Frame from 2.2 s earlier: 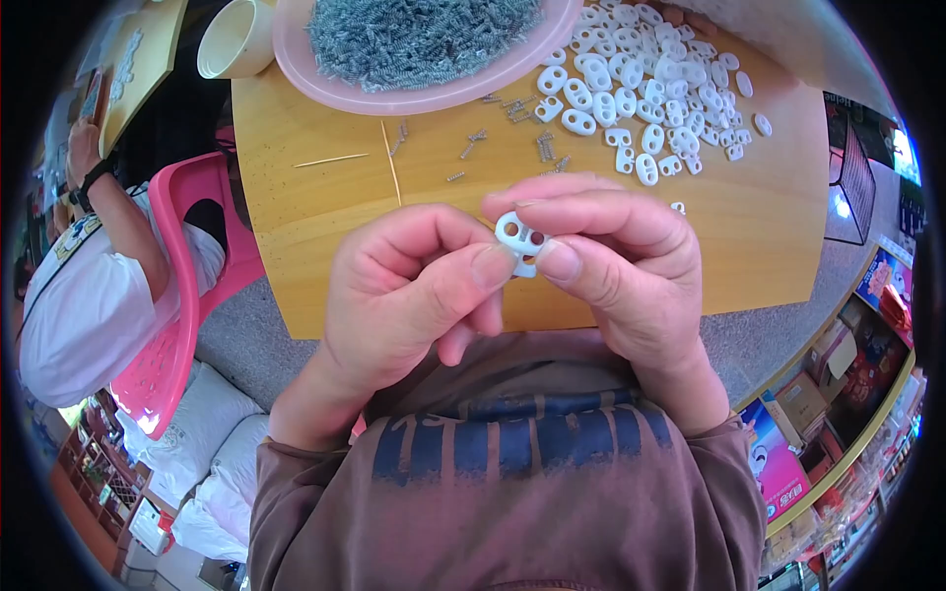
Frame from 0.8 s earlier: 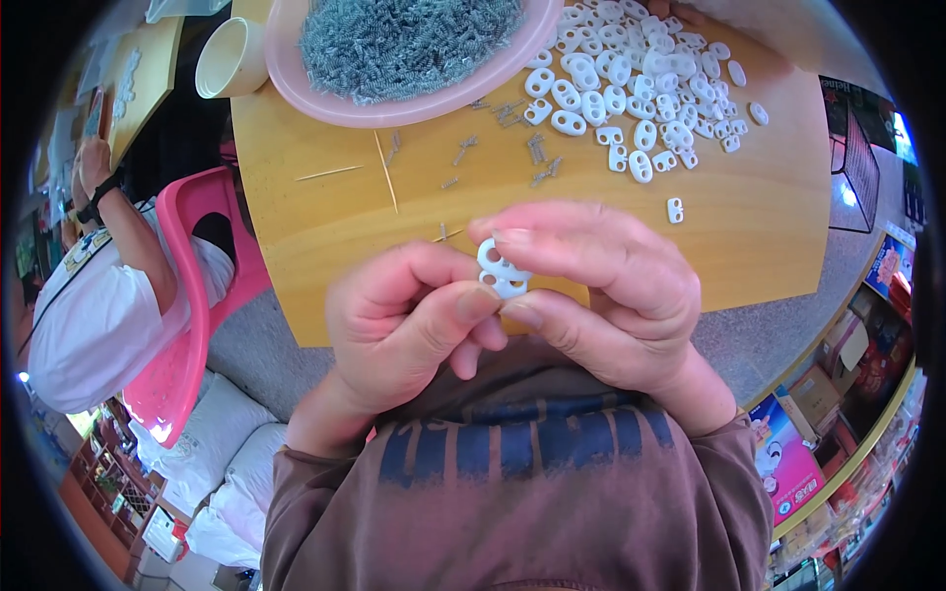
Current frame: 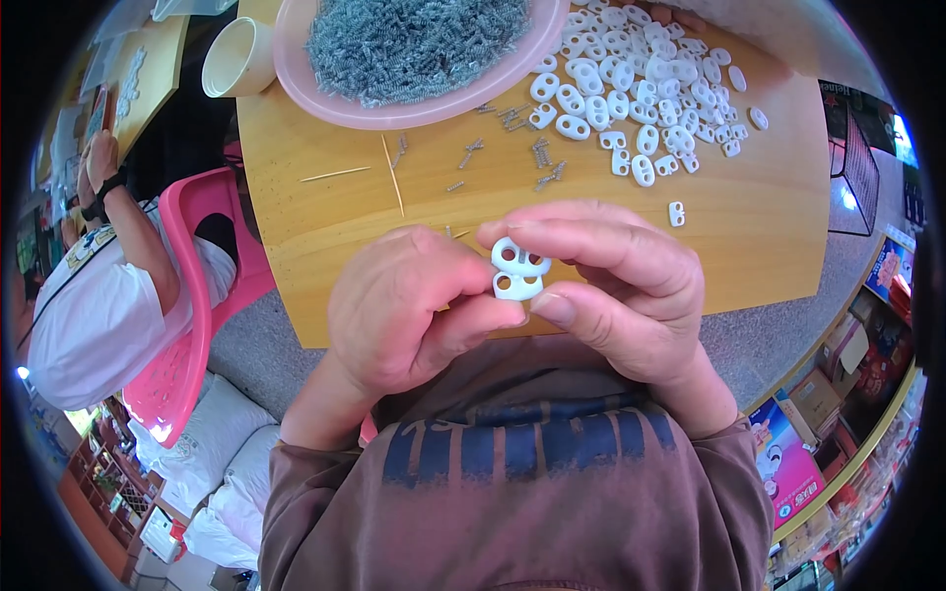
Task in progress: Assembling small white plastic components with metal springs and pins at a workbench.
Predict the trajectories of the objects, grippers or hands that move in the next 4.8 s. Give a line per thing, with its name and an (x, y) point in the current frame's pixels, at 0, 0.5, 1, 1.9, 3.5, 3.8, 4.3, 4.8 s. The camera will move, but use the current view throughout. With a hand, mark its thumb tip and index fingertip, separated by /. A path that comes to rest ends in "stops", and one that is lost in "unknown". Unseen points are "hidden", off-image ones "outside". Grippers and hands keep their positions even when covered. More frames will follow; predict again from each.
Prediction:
white two-piece cord lock: (519, 269) (514, 254) (521, 264) (519, 262) (514, 282) (512, 285) (514, 310) (518, 319)
left hand: (522, 315)/(495, 283) (514, 291)/(489, 266) (521, 311)/(487, 274) (514, 292)/(492, 228) (523, 318)/(515, 225) (519, 344)/(504, 237) (526, 340)/(516, 252) (527, 353)/(517, 256)
right hand: (542, 310)/(519, 232) (537, 290)/(513, 214) (542, 301)/(517, 227) (538, 294)/(518, 225) (549, 315)/(538, 254) (544, 311)/(535, 260) (542, 335)/(538, 287) (547, 348)/(540, 295)

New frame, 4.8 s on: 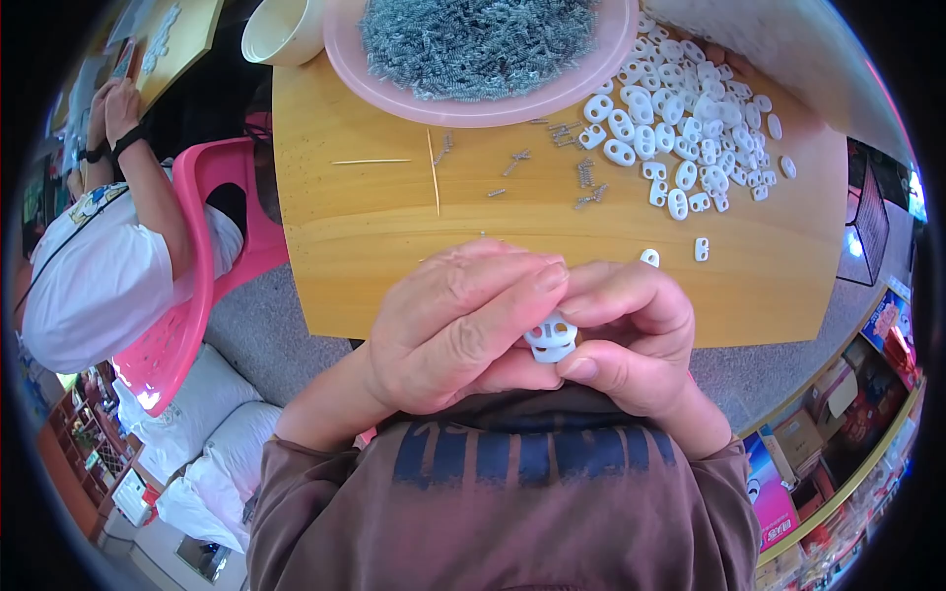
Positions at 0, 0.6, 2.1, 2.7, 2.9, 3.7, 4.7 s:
white two-piece cord lock: (551, 337) (562, 345) (557, 303) (563, 296) (560, 292) (572, 278) (573, 266)
left hand: (551, 369)/(563, 277) (557, 365)/(574, 294) (553, 339)/(565, 254) (557, 328)/(573, 255) (555, 321)/(567, 255) (546, 290)/(570, 244) (551, 259)/(564, 242)
right hand: (575, 367)/(579, 317) (580, 365)/(587, 327) (585, 315)/(577, 281) (605, 302)/(598, 269) (601, 303)/(596, 272) (597, 298)/(601, 261) (571, 312)/(596, 276)

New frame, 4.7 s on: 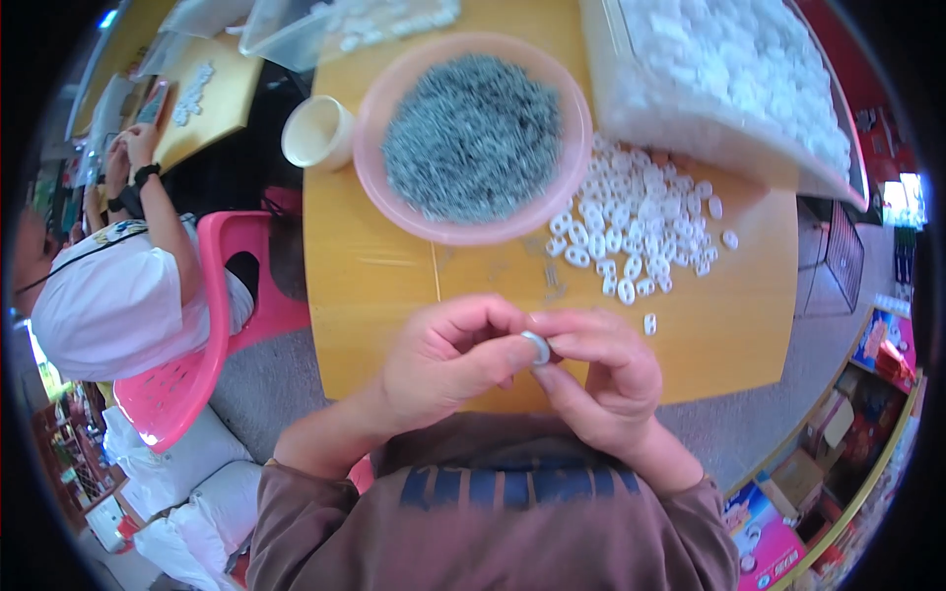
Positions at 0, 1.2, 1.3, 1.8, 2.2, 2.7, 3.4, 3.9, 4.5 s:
white oval cord lock shell: hidden (617, 340) (617, 346) (626, 353) (658, 358) (674, 363) (687, 316) (691, 318) (695, 320)
left hand: (522, 343)/(531, 332) (564, 343)/(590, 322) (589, 361)/(616, 336) (608, 366)/(625, 336) (628, 372)/(663, 343) (489, 162)/(486, 144) (493, 170)/(487, 164) (513, 196)/(510, 187) (642, 365)/(638, 369)
right hand: (538, 379)/(549, 353) (683, 331)/(677, 319) (686, 332)/(678, 319) (681, 349)/(680, 333) (663, 350)/(652, 341) (688, 352)/(669, 329) (693, 321)/(695, 309) (691, 321)/(696, 310) (648, 386)/(656, 367)

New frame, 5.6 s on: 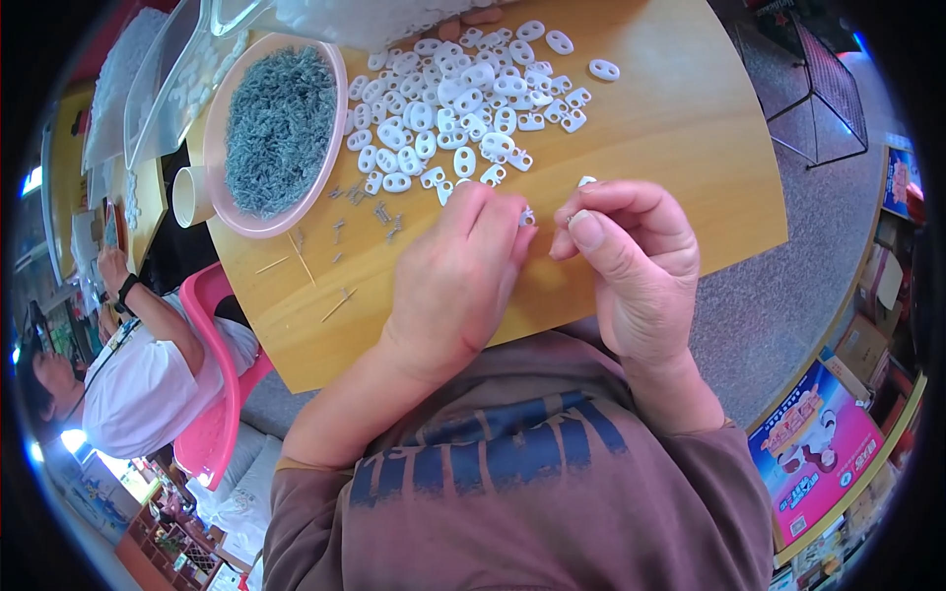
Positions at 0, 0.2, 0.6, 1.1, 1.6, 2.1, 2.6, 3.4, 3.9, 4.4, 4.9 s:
white two-hole plastic insert: (526, 216) (522, 221) (520, 247) (468, 287) (498, 288) (495, 289) (474, 291) (485, 276) (485, 273) (487, 280) (480, 269)
left hand: (522, 235)/(515, 214) (519, 230)/(503, 216) (524, 256)/(511, 241) (467, 290)/(459, 265) (492, 296)/(478, 268) (480, 303)/(471, 279) (467, 294)/(455, 264) (484, 288)/(462, 257) (482, 289)/(479, 258) (478, 283)/(485, 276) (471, 270)/(482, 268)
right hand: (590, 225)/(589, 196) (585, 224)/(585, 190) (591, 231)/(598, 200) (525, 279)/(532, 249) (536, 287)/(548, 261) (522, 298)/(527, 280) (514, 296)/(498, 274) (524, 269)/(511, 273) (527, 255)/(510, 257) (519, 277)/(515, 268) (517, 277)/(511, 256)

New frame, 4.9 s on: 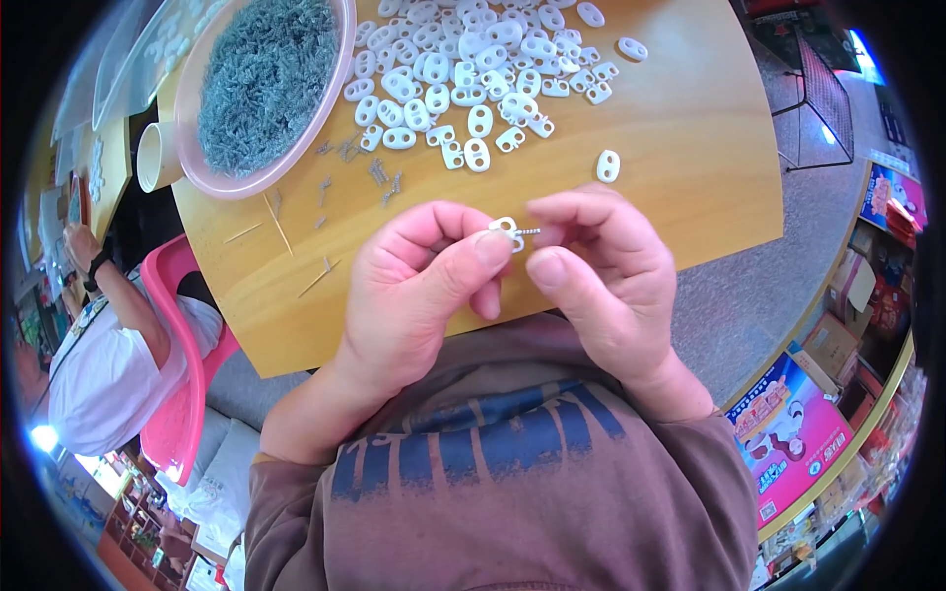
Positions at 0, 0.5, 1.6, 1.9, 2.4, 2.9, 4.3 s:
white oval cord lock shell: (608, 165) (608, 170) (320, 226) (300, 243) (304, 238) (330, 232) (338, 242)
white two-hole plastic insert: (506, 235) (397, 217) (276, 246) (269, 243) (263, 236) (273, 249) (307, 258)
small metal spring: (528, 232) (418, 214) (292, 241) (283, 237) (276, 229) (287, 243) (322, 253)
left hand: (492, 237)/(499, 236) (378, 221)/(389, 217) (263, 257)/(278, 246) (255, 252)/(269, 241) (247, 243)/(261, 228) (258, 265)/(275, 248) (296, 264)/(302, 254)
right hand: (544, 247)/(535, 224) (622, 174)/(618, 144) (332, 217)/(308, 203) (319, 244)/(291, 223) (321, 250)/(287, 221) (331, 261)/(312, 191) (337, 291)/(319, 205)

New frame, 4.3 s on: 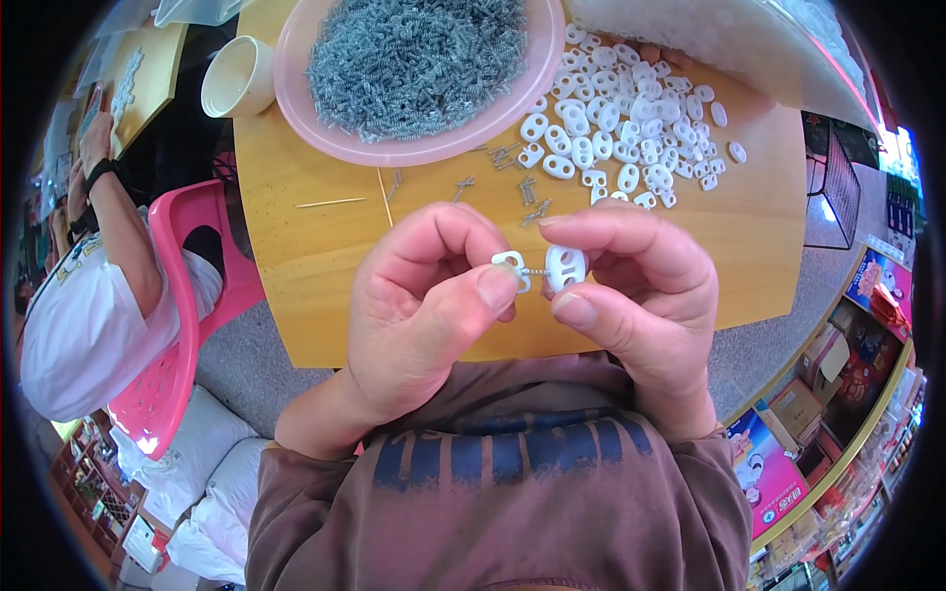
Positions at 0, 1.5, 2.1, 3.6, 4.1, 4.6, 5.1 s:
white oval cord lock shell: (565, 267) (565, 261) (560, 264) (547, 290) (557, 266) (569, 256) (583, 245)
white two-hole plastic insert: (511, 270) (519, 270) (515, 275) (502, 291) (518, 277) (493, 266) (507, 263)
small metal spring: (535, 272) (540, 271) (533, 274) (519, 295) (537, 276) (526, 275) (541, 274)
left hand: (502, 275)/(498, 263) (510, 276)/(503, 267) (508, 278)/(495, 278) (502, 291)/(497, 288) (518, 296)/(515, 278) (500, 284)/(493, 275) (506, 287)/(504, 272)
right hand: (560, 316)/(553, 224) (557, 304)/(555, 218) (556, 300)/(552, 222) (539, 325)/(535, 251) (560, 304)/(542, 227) (567, 285)/(553, 208) (620, 248)/(559, 186)

